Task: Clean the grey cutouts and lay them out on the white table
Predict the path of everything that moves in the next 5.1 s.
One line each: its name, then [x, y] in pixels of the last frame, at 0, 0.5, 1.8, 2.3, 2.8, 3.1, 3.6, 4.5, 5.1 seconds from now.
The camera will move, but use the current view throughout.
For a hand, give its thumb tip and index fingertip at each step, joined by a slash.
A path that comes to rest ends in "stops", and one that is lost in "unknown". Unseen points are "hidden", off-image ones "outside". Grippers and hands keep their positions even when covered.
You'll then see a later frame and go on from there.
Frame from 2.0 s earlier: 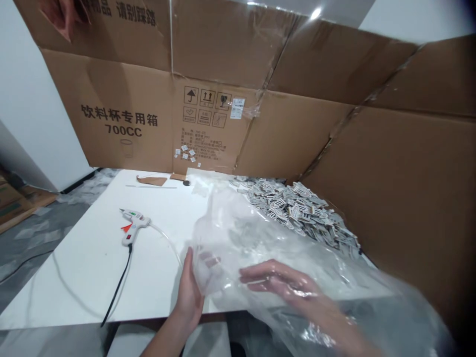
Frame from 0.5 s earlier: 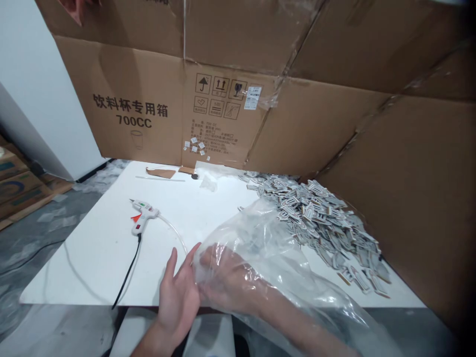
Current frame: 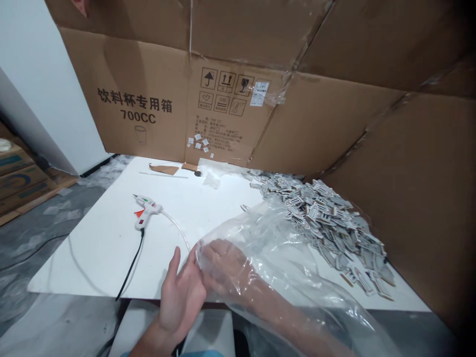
clear plastic bag: [275, 268] [271, 266] [271, 245] [211, 159] [190, 149] [157, 157] stops
white hot glue gun: [147, 210] [147, 210] [147, 210] [147, 210] [147, 210] [148, 205] [132, 210] [118, 222] [119, 221]
handful of small translucent white pieces: hidden hidden [279, 264] [261, 259] [250, 256] [234, 236] [221, 224] [190, 224] [187, 229]
left hand: [180, 243]/[210, 233] [188, 248]/[208, 241] [235, 267]/[242, 261] [178, 157]/[174, 163] [187, 173]/[177, 173] [157, 207]/[148, 211] [127, 222]/[121, 218] [151, 233]/[147, 231] [175, 177]/[172, 183]

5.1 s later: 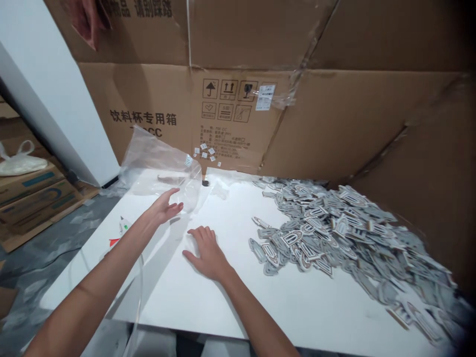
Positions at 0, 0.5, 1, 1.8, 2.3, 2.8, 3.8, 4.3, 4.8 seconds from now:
clear plastic bag: [162, 171] [170, 168] [170, 163] [165, 159] stops
handful of small translucent white pieces: [191, 245] [197, 241] [195, 250] [199, 245] [201, 243] [202, 240] hidden hidden hidden
grey arch cutout: hidden hidden hidden hidden [269, 265] [270, 259] [202, 217] [203, 223] [204, 222]
left hand: [179, 190]/[177, 195] [179, 189]/[179, 193] [179, 174]/[178, 176] [218, 269]/[222, 244] [201, 244]/[205, 246] [209, 229]/[206, 232] [203, 222]/[203, 223] [205, 225]/[205, 225] [205, 226]/[204, 220]
right hand: [186, 251]/[188, 235] [192, 240]/[193, 227] [215, 224]/[213, 221] [239, 229]/[235, 229] [264, 257]/[264, 253] [270, 257]/[270, 252] [213, 222]/[213, 216] [211, 230]/[207, 222] [210, 231]/[209, 221]

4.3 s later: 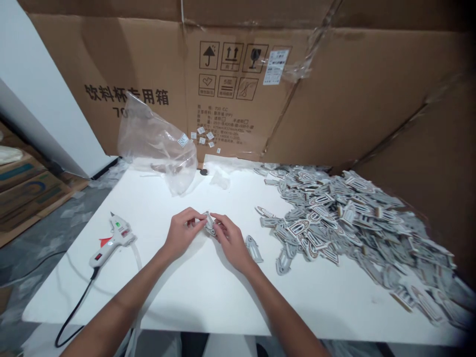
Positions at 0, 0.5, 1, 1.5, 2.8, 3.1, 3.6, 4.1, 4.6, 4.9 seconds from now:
grey arch cutout: [210, 225] [213, 224] [232, 219] [230, 214] stops
grey arch cutout: [254, 249] [254, 249] [254, 253] [254, 256] [220, 234] [219, 234] [220, 233] [225, 228] stops
grey arch cutout: hidden hidden hidden hidden [269, 222] [269, 222] [269, 222] [269, 222] [272, 219] [250, 218]
left hand: [207, 220]/[208, 219] [208, 221]/[206, 214] [213, 239]/[213, 232] [206, 229]/[210, 227] [211, 236]/[220, 238] [211, 236]/[219, 241] [214, 242]/[221, 244] [207, 233]/[210, 228] [204, 227]/[210, 224] [209, 223]/[207, 223]
right hand: [215, 224]/[209, 216] [213, 226]/[211, 215] [234, 216]/[232, 212] [243, 242]/[245, 236] [221, 221]/[224, 223] [221, 222]/[223, 223] [218, 227]/[222, 224] [228, 221]/[227, 219] [273, 218]/[269, 212] [245, 216]/[242, 210]

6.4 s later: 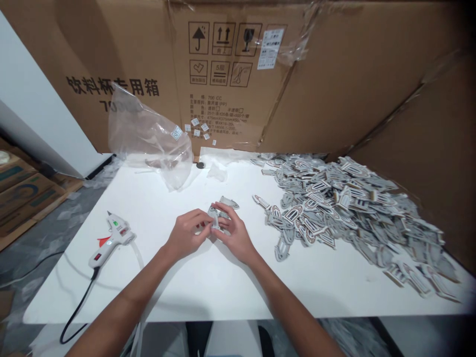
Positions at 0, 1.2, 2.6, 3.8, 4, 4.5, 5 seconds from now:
grey arch cutout: [214, 217] [211, 215] [208, 206] stops
grey arch cutout: [261, 202] [261, 202] [223, 205] [215, 218] [214, 216] [216, 217] [218, 229]
left hand: [209, 224]/[215, 224] [205, 219]/[212, 217] [194, 213]/[197, 214] [208, 221]/[214, 221] [209, 222]/[215, 222] [215, 226]/[217, 218] [218, 241]/[216, 242]
right hand: [212, 228]/[215, 205] [227, 212]/[226, 202] [229, 208]/[229, 202] [211, 223]/[213, 212] [212, 222]/[213, 211] [216, 220]/[216, 211] [220, 216]/[224, 231]

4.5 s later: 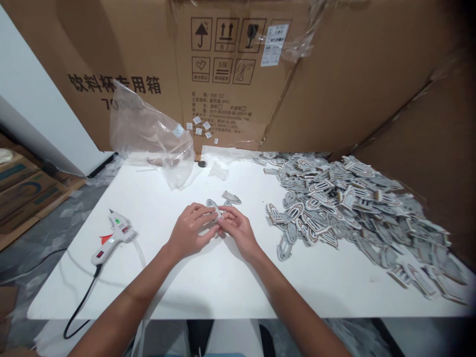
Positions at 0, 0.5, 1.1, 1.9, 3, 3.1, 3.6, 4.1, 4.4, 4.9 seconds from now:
grey arch cutout: [219, 215] [220, 228] [218, 219] stops
grey arch cutout: hidden hidden [275, 211] [266, 207] [225, 209] [224, 210] [212, 211] [230, 207] [236, 213] [238, 217]
left hand: [217, 225]/[219, 217] [220, 240]/[218, 241] [197, 214]/[197, 207] [188, 206]/[193, 201] [214, 225]/[222, 223] [213, 224]/[220, 222] [213, 223]/[218, 218] [212, 220]/[213, 215] [202, 215]/[199, 210] [202, 214]/[199, 214]
right hand: [219, 219]/[218, 209] [222, 215]/[226, 229] [266, 212]/[271, 203] [265, 202]/[264, 195] [221, 214]/[214, 203] [220, 215]/[214, 203] [219, 215]/[209, 204] [232, 210]/[227, 204] [231, 215]/[226, 207] [245, 208]/[247, 202]

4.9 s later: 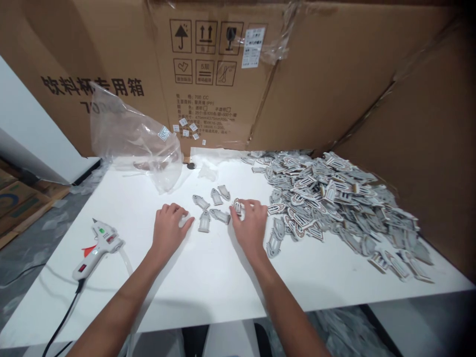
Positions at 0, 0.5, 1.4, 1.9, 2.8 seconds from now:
grey arch cutout: [256, 212] [256, 210] [210, 216] [207, 220] [201, 219]
left hand: [192, 216]/[189, 216] [189, 218]/[187, 217] [204, 223]/[208, 223] [203, 222]/[205, 222] [201, 218]/[198, 210]
right hand: [234, 208]/[236, 201] [255, 212]/[255, 204] [215, 215]/[215, 209] [212, 218]/[208, 214] [212, 217]/[209, 211]

